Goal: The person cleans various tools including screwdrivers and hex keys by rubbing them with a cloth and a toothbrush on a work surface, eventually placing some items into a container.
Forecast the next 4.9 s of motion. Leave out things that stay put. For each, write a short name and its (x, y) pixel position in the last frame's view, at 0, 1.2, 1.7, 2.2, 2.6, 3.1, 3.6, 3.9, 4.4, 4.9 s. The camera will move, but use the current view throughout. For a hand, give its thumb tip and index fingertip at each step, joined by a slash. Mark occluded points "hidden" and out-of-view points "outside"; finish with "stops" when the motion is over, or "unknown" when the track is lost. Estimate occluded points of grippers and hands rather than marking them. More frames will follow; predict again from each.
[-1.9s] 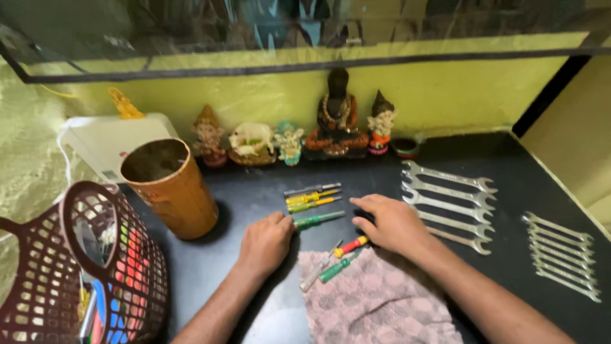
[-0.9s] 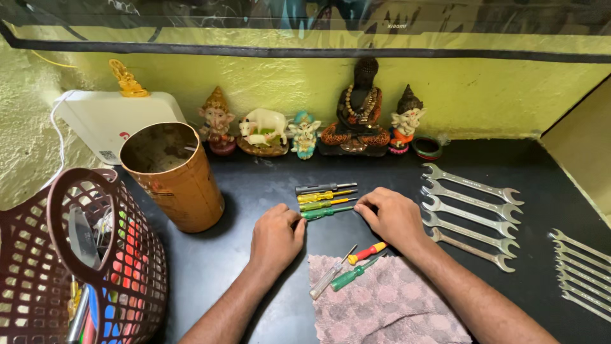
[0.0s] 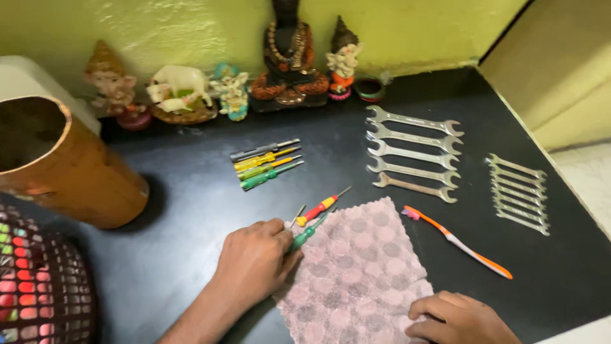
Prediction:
green screwdriver: (307, 233) (349, 254) (346, 253) (347, 252) (353, 256) (354, 253) (355, 253) (350, 249) (349, 242) (350, 243)
orange and white toothbrush: (455, 241) (437, 232) (386, 278) (387, 277) (377, 299) (377, 297) (408, 280) (397, 273) (398, 259) (405, 259)
pink dotted cloth: (353, 277) (365, 266) stops
left hand: (299, 253)/(284, 249) (335, 276)/(321, 272) (334, 272)/(319, 274) (332, 276)/(318, 278) (335, 278)/(322, 280) (336, 277)/(322, 278) (339, 279)/(328, 273) (332, 271)/(322, 269) (328, 266)/(317, 266) (329, 266)/(320, 266)
right hand: (417, 342)/(412, 327) (447, 248)/(449, 238) (416, 316)/(402, 295) (418, 316)/(399, 292) (414, 334)/(391, 309) (410, 329)/(390, 307) (429, 311)/(418, 294) (424, 307)/(405, 278) (424, 300)/(405, 270) (425, 293)/(409, 268)

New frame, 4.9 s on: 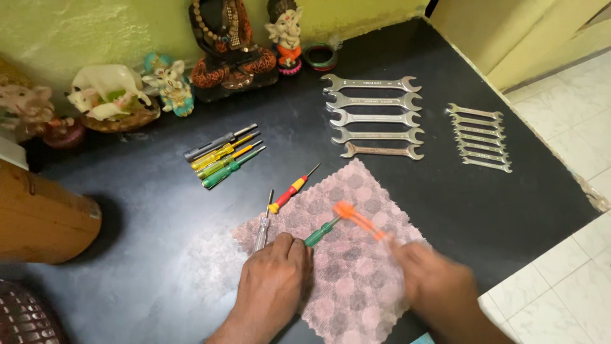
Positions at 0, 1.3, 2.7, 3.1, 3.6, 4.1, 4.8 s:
green screwdriver: (326, 228) (319, 222) (333, 265) (343, 250) (263, 192) (237, 186) (234, 178)
orange and white toothbrush: (382, 235) (441, 211) (414, 195) stops
pink dotted cloth: (346, 248) (346, 248) (330, 229) (338, 238) (343, 240) stops
left hand: (307, 257)/(298, 258) (305, 259)/(296, 256) (323, 289)/(319, 282) (328, 282)/(316, 283) (240, 220)/(235, 218) (218, 208)/(208, 205) (210, 199)/(205, 201)
right hand: (408, 263)/(388, 241) (452, 230)/(445, 206) (346, 271)/(337, 251) (418, 255)/(395, 240) (332, 191)/(318, 171) (268, 168)/(269, 164) (264, 160)/(268, 153)

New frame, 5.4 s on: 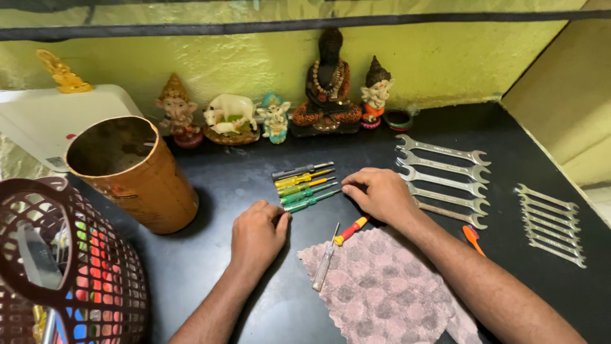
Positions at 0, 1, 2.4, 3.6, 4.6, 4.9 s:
red and yellow screwdriver: (351, 229) (351, 229) (381, 259) (383, 260) (375, 267) (360, 252)
clear-handled tester screwdriver: (326, 261) (399, 294) (399, 301) stops
orange and white toothbrush: (475, 242) (520, 272) (410, 288) (527, 282) stops
pink dotted cloth: (382, 290) (382, 290) (382, 290) (382, 290) (401, 314) (399, 319)
left hand: (287, 214)/(281, 215) (383, 310)/(368, 305) (373, 276)/(360, 278) (374, 278)/(359, 281) (368, 273)/(364, 267) (365, 272)/(360, 269)
right hand: (344, 188)/(345, 184) (541, 320)/(535, 302) (448, 343)/(413, 295) (442, 259)/(435, 235) (396, 268)/(391, 259) (397, 291)/(382, 278)

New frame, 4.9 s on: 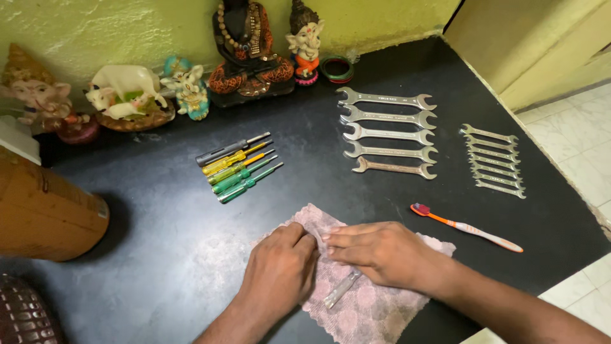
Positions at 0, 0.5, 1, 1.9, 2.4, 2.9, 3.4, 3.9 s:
red and yellow screwdriver: (306, 231) (276, 213) (242, 198) (249, 197) (245, 193) stops
clear-handled tester screwdriver: (343, 288) (343, 288) (343, 288) (343, 288) (349, 272) (338, 272) (346, 264) (259, 207)
pink dotted cloth: (358, 285) (351, 262) (345, 259) (345, 259) (359, 267) (335, 249) (335, 248) (343, 260)
left hand: (315, 252)/(309, 250) (248, 231)/(250, 229) (232, 218)/(217, 213) (224, 219)/(219, 217) (329, 294)/(319, 283) (338, 289)/(323, 289) (329, 301)/(325, 295) (236, 225)/(225, 230)
right hand: (349, 263)/(333, 254) (373, 240)/(368, 231) (280, 188)/(280, 175) (295, 164)/(293, 159) (412, 267)/(412, 251) (368, 289)/(353, 269) (374, 265)/(368, 238) (353, 240)/(345, 227)

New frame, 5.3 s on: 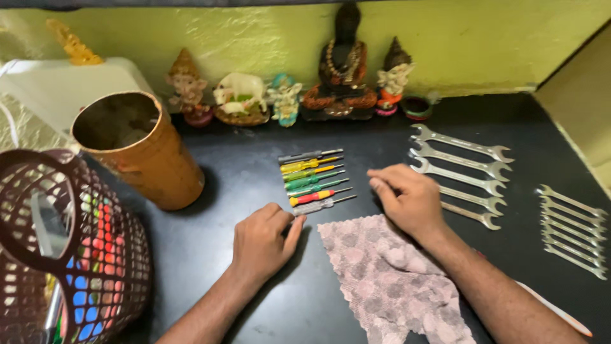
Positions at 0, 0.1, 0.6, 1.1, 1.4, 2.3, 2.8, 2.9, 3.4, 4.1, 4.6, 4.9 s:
pink dotted cloth: (391, 279) (391, 279) (391, 278) (349, 281) (346, 283) outside stops
orange cylindrical can: (141, 153) (141, 153) (141, 153) (141, 153) (141, 153) (122, 137) (152, 150) (182, 187) (276, 285) (278, 281) (259, 257) (259, 255)
left hand: (303, 222)/(292, 221) (320, 241)/(310, 240) (376, 326)/(356, 254) outside/(306, 279) (306, 324)/(291, 261) (174, 129)/(8, 115) (203, 164)/(28, 153) (229, 204)/(49, 211) outside/(248, 327) outside/(286, 338) (307, 318)/(316, 323) (301, 305)/(307, 309)
right hand: (374, 179)/(372, 173) (394, 171)/(391, 162) (397, 261)/(390, 246) (405, 322)/(400, 298) (437, 334)/(430, 320) (315, 258)/(299, 229) (343, 211)/(334, 173) (355, 214)/(346, 177) (390, 258)/(382, 245) (360, 333)/(329, 307) (324, 306)/(327, 301) (321, 293)/(321, 289)

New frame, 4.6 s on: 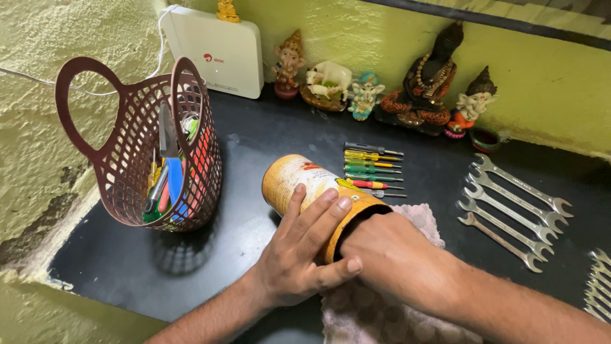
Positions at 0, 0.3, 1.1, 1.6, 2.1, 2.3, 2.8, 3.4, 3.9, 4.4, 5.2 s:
orange cylindrical can: (323, 205) (323, 203) (324, 202) (311, 195) (305, 201) (320, 209) (326, 227) (330, 228) (325, 204) (336, 193) (295, 165)
bunch of metal hex keys: hidden hidden (375, 245) (451, 262) (388, 274) (391, 287) (406, 290) stops
left hand: (345, 265)/(361, 259) (343, 254)/(358, 246) (353, 257)/(359, 232) (330, 232)/(333, 212) (322, 236)/(295, 215) (317, 245)/(320, 238) (320, 293)/(319, 286) (315, 293)/(318, 278) (335, 259)/(331, 244) (356, 246)/(364, 233) (326, 202)/(311, 166)
right hand: (358, 267)/(361, 265) (358, 257)/(358, 254) (396, 251)/(387, 235) (500, 253)/(497, 246) (425, 309)/(416, 285) (422, 322)/(419, 307) (453, 342)/(422, 309) (415, 298)/(386, 269) (313, 252)/(308, 242) (314, 221)/(304, 208) (314, 168)/(317, 155)

